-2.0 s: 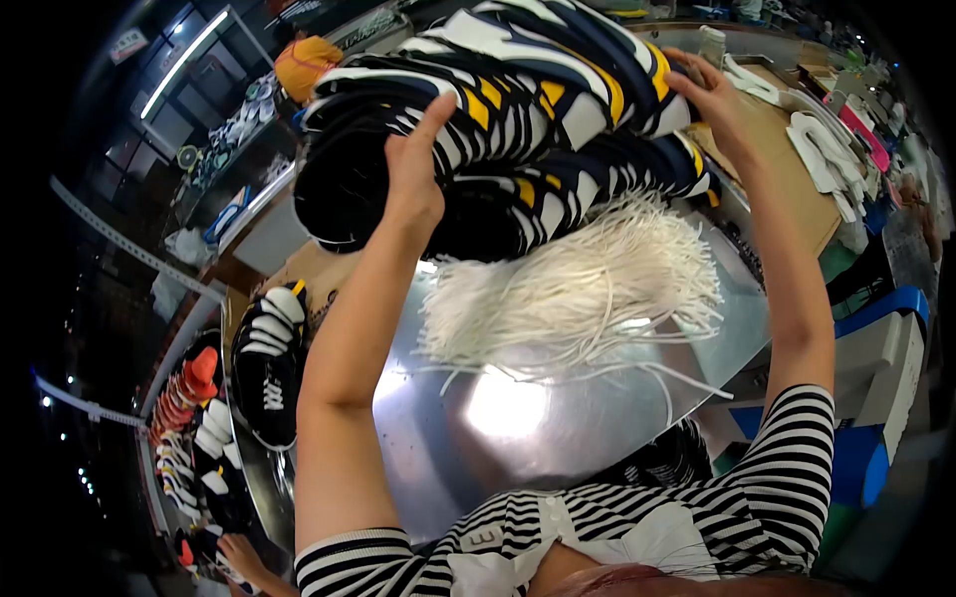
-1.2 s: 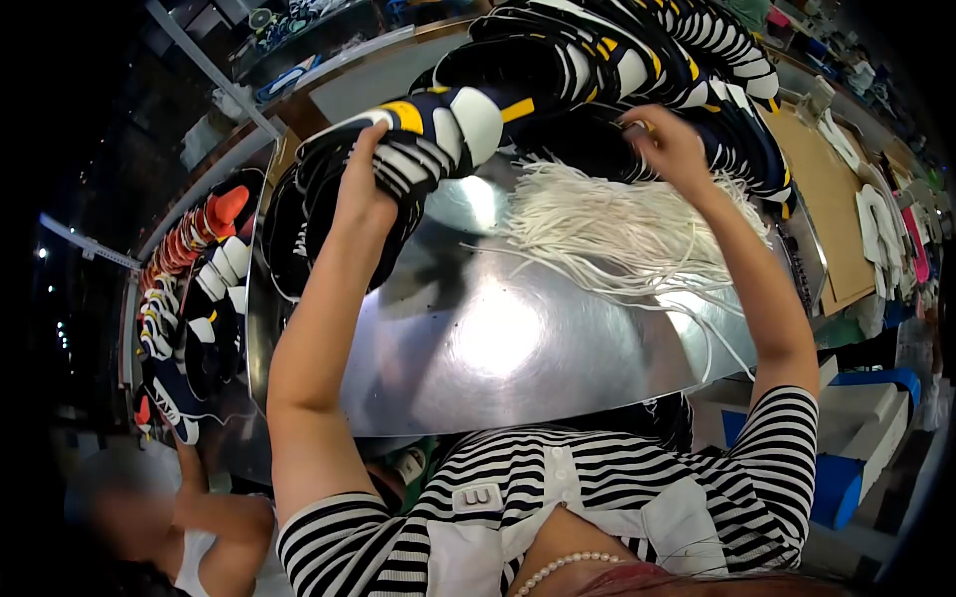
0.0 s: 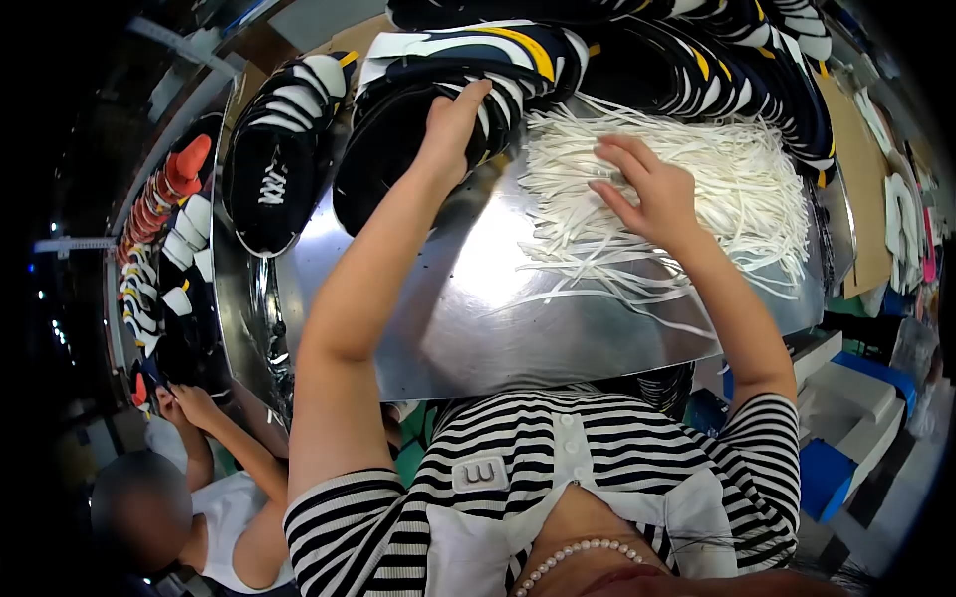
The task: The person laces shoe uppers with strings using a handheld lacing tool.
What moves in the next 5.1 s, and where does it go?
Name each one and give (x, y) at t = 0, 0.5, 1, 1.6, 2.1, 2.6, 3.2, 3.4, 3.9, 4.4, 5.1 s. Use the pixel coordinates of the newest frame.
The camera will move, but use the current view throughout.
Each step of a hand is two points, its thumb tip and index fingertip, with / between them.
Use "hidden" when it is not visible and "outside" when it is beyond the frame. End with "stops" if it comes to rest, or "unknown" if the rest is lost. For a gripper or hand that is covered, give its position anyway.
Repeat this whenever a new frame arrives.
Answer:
short stack of nested shoe uppers: (445, 116) (414, 133) (429, 112) (447, 87) stops
navy and white shoe upper: hidden (404, 188) (413, 201) (504, 274) (524, 281) (524, 294) (576, 311) (576, 311) (576, 311) (576, 311) (449, 301)
white shoelace: hidden hidden hidden (689, 322) (751, 271) (710, 341) (874, 282) (870, 286) (866, 383) hidden hidden
left hand: (489, 82)/(493, 85) (485, 121)/(480, 116) (379, 164)/(398, 139) (402, 267)/(444, 231) (509, 307)/(505, 271) (518, 309)/(525, 287) (667, 262)/(696, 221) (692, 255)/(717, 233) (761, 298)/(781, 301) (545, 210)/(562, 181) (468, 247)/(496, 277)
right hand: (598, 187)/(596, 152) (478, 41)/(482, 27) (504, 309)/(497, 293) (697, 291)/(694, 292) (840, 285)/(831, 267) (709, 271)/(710, 274) unknown

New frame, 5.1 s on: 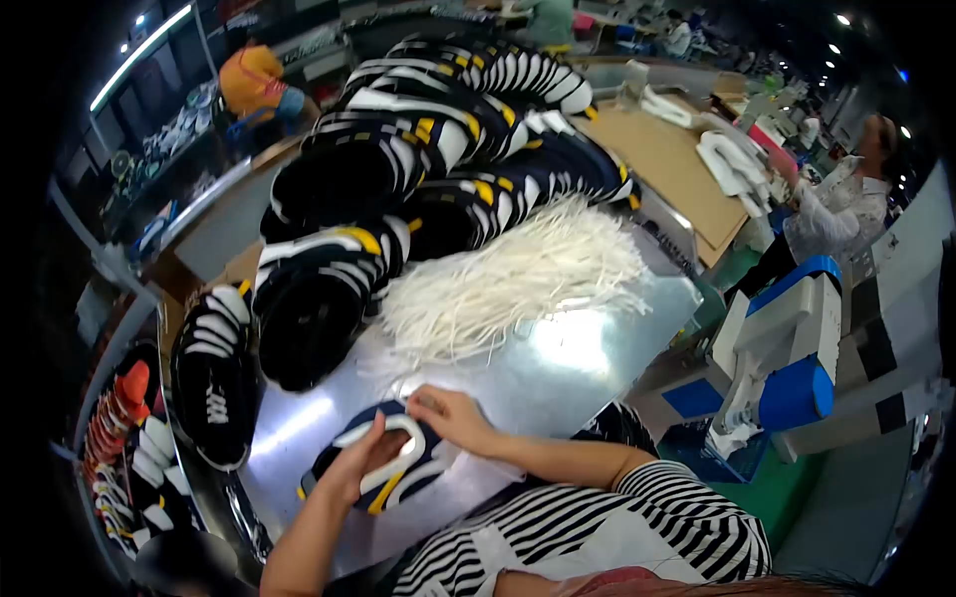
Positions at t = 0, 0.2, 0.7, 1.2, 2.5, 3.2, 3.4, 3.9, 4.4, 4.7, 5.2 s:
navy and white shoe upper: (381, 455) (369, 452) (378, 465) (374, 461) (355, 443) (384, 461) (387, 455) (396, 452) (394, 457) (387, 472) (371, 473)
white shoelace: hidden hidden (447, 478) (431, 477) (412, 443) (422, 440) (421, 436) (431, 417) (408, 424) (449, 475) (450, 478)
handheld lacing hook tool: hidden hidden (439, 447) (426, 447) (455, 474) (432, 422) (426, 407) (455, 443) (472, 406) (483, 380) (448, 413)
left hand: (378, 412)/(412, 429) (388, 427)/(408, 426) (403, 451)/(407, 448) (400, 451)/(405, 443) (381, 455)/(370, 443) (412, 462)/(400, 448) (423, 444)/(413, 444) (419, 439)/(413, 442) (418, 452)/(415, 439) (422, 487)/(425, 472) (419, 472)/(422, 472)
right hand: (412, 409)/(414, 406) (420, 403)/(417, 408) (420, 459)/(421, 459) (425, 450)/(424, 445) (442, 490)/(458, 491) (412, 434)/(409, 425) (407, 417)/(405, 412) (445, 447)/(450, 443) (427, 447)/(428, 438) (474, 403)/(469, 386) (433, 435)/(434, 403)

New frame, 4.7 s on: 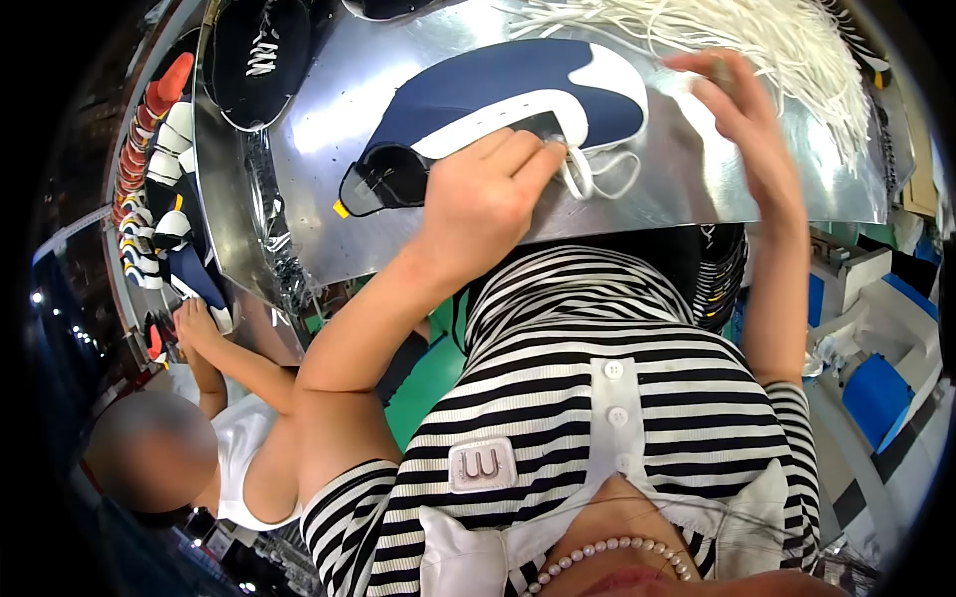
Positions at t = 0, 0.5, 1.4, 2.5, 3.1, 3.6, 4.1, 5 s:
navy and white shoe upper: (500, 122) (461, 124) (476, 143) (638, 57) (582, 102) (583, 89) (595, 93) (599, 93)
white shoelace: (595, 172) (586, 180) (585, 180) (649, 59) (630, 88) (619, 121) (642, 113) (643, 110)
handheld lacing hook tool: (720, 72) (633, 85) (636, 101) (768, 114) (685, 57) (642, 97) (683, 111) (675, 110)
left hand: (540, 174)/(559, 152) (544, 148)/(542, 155) (513, 145)/(514, 145) (602, 39)/(593, 27) (597, 35)/(595, 86) (624, 89)/(612, 84) (619, 94)/(602, 86) (620, 92)/(608, 94)
right hand: (691, 90)/(687, 66) (595, 103)/(612, 65) (595, 109)/(609, 90) (728, 95)/(731, 80) (652, 52)/(647, 56) (619, 102)/(637, 66) (664, 103)/(667, 105) (662, 107)/(667, 104)

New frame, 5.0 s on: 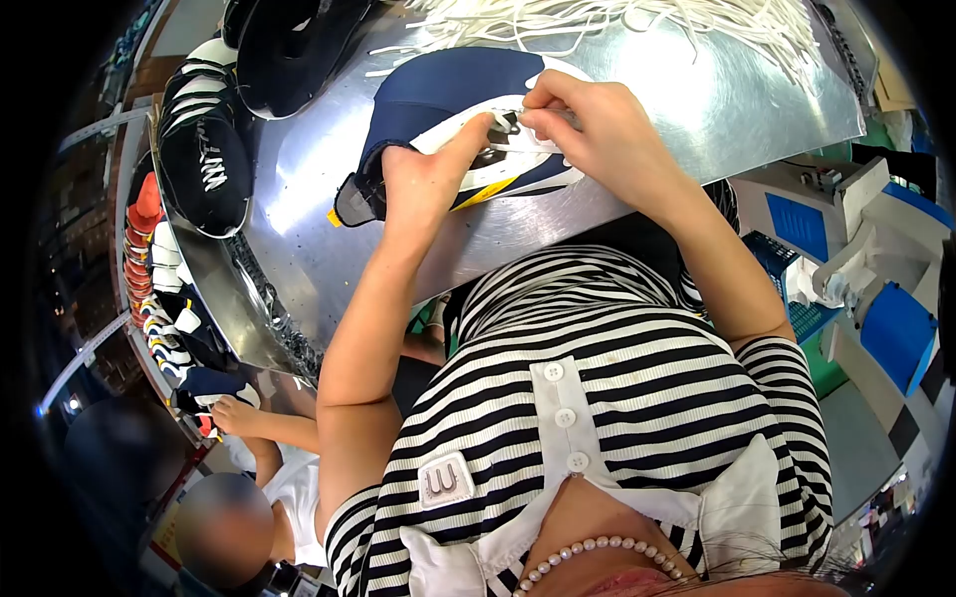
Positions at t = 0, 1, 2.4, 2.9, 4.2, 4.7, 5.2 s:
navy and white shoe upper: (466, 131) (469, 130) (448, 145) (450, 141) (470, 153) (439, 182) (424, 184)
white shoelace: (515, 128) (515, 136) (437, 132) (490, 125) (500, 133) (564, 222) (478, 173)
handheld lacing hook tool: (550, 112) (542, 110) hidden (522, 165) (517, 160) (490, 166) (469, 116)
left hand: (487, 120)/(480, 125) (484, 114)/(480, 121) (352, 225)/(331, 200) (471, 158)/(442, 147) (482, 173)/(469, 164) (478, 213)/(472, 207) (462, 190)/(402, 141)
right hand: (533, 116)/(541, 109) (526, 115)/(538, 109) (492, 77)/(502, 63) (515, 171)/(522, 157) (520, 175)/(528, 161) (487, 179)/(481, 165) (437, 139)/(436, 133)

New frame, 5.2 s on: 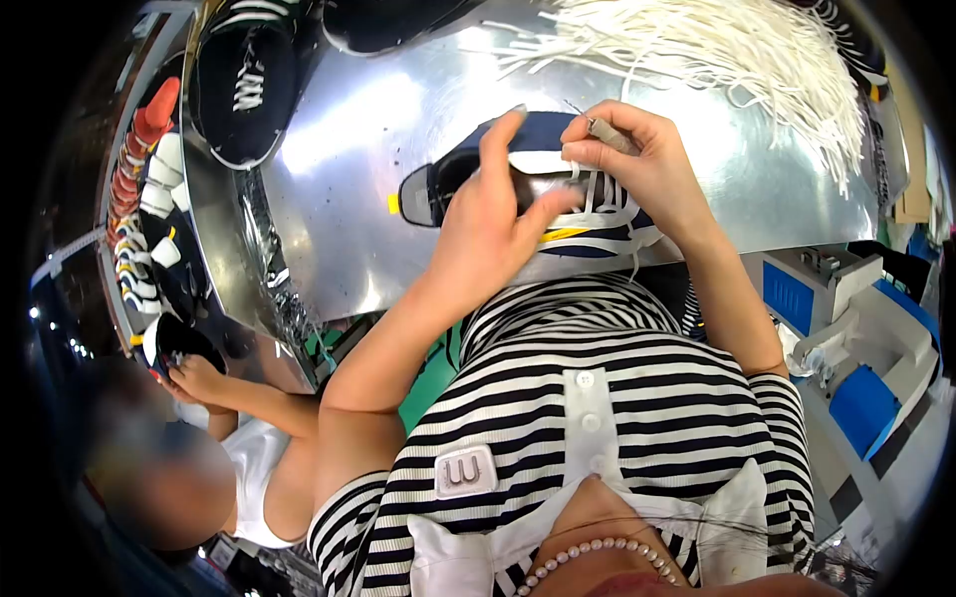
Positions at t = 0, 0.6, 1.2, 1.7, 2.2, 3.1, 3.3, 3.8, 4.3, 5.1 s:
navy and white shoe upper: (538, 182) (540, 189) (544, 183) (557, 147) (571, 132) (555, 140) (553, 139) (565, 133) (565, 161) (542, 166)
white shoelace: (597, 191) (588, 204) (588, 209) (607, 158) (624, 185) (611, 145) (610, 136) (611, 135) (602, 154) (619, 199)
handheld lacing hook tool: (608, 134) (619, 189) (590, 179) (645, 175) (639, 308) (656, 143) (646, 135) (649, 182) (649, 170) (647, 148)
left hand: (577, 202)/(522, 128) (566, 185)/(538, 147) (567, 192)/(557, 151) (543, 144)/(528, 110) (593, 163)/(579, 138) (582, 167)/(580, 144) (595, 172)/(582, 147) (607, 166)/(579, 146) (605, 199)/(598, 187) (592, 213)/(594, 204)
right hand: (569, 143)/(566, 136) (611, 196)/(617, 187) (587, 181)/(599, 170) (626, 188)/(638, 169) (643, 303)/(627, 278) (622, 145)/(626, 129) (618, 133)/(624, 117) (647, 191)/(652, 179) (612, 173)/(624, 168) (637, 145)/(633, 119)

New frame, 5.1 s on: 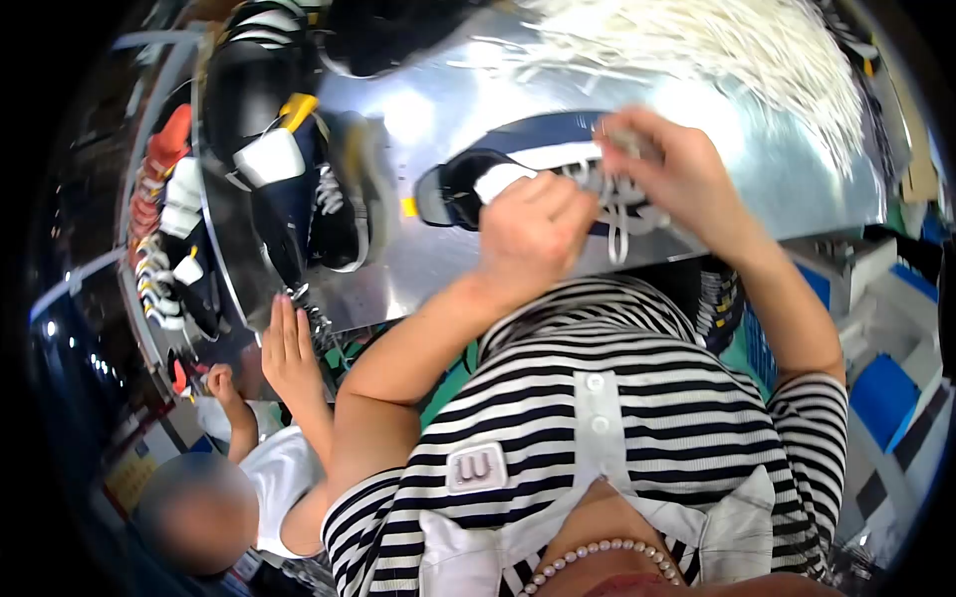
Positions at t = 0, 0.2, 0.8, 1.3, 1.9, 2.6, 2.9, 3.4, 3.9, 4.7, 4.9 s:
navy and white shoe upper: (538, 172) (572, 174) (565, 183) (554, 179) (559, 187) (571, 174) (563, 167) (571, 175) (586, 166) (585, 171) (580, 165)
white shoelace: (612, 197) (689, 164) (612, 181) (610, 184) (596, 200) (596, 179) (588, 177) (596, 180) (615, 199) (618, 164) (614, 154)
handheld lacing hook tool: (635, 145) (636, 141) (639, 131) (652, 172) (635, 180) (618, 187) (631, 173) (627, 192) (669, 306) (656, 199) (646, 193)
left hand: (589, 214)/(590, 205) (607, 219)/(605, 205) (600, 165)/(552, 131) (592, 175)/(569, 144) (573, 175)/(561, 142) (594, 174)/(571, 128) (587, 171)/(570, 121) (595, 171)/(578, 129) (587, 118)/(575, 101) (588, 205)/(578, 178) (601, 204)/(581, 177)
right hand: (624, 143)/(618, 118) outside (601, 146)/(606, 129) (632, 168)/(638, 159) (608, 176)/(610, 162) (621, 189)/(606, 171) (610, 173)/(610, 159) (614, 174)/(603, 158) (618, 304)/(609, 297) (613, 192)/(615, 187) (607, 183)/(609, 178)

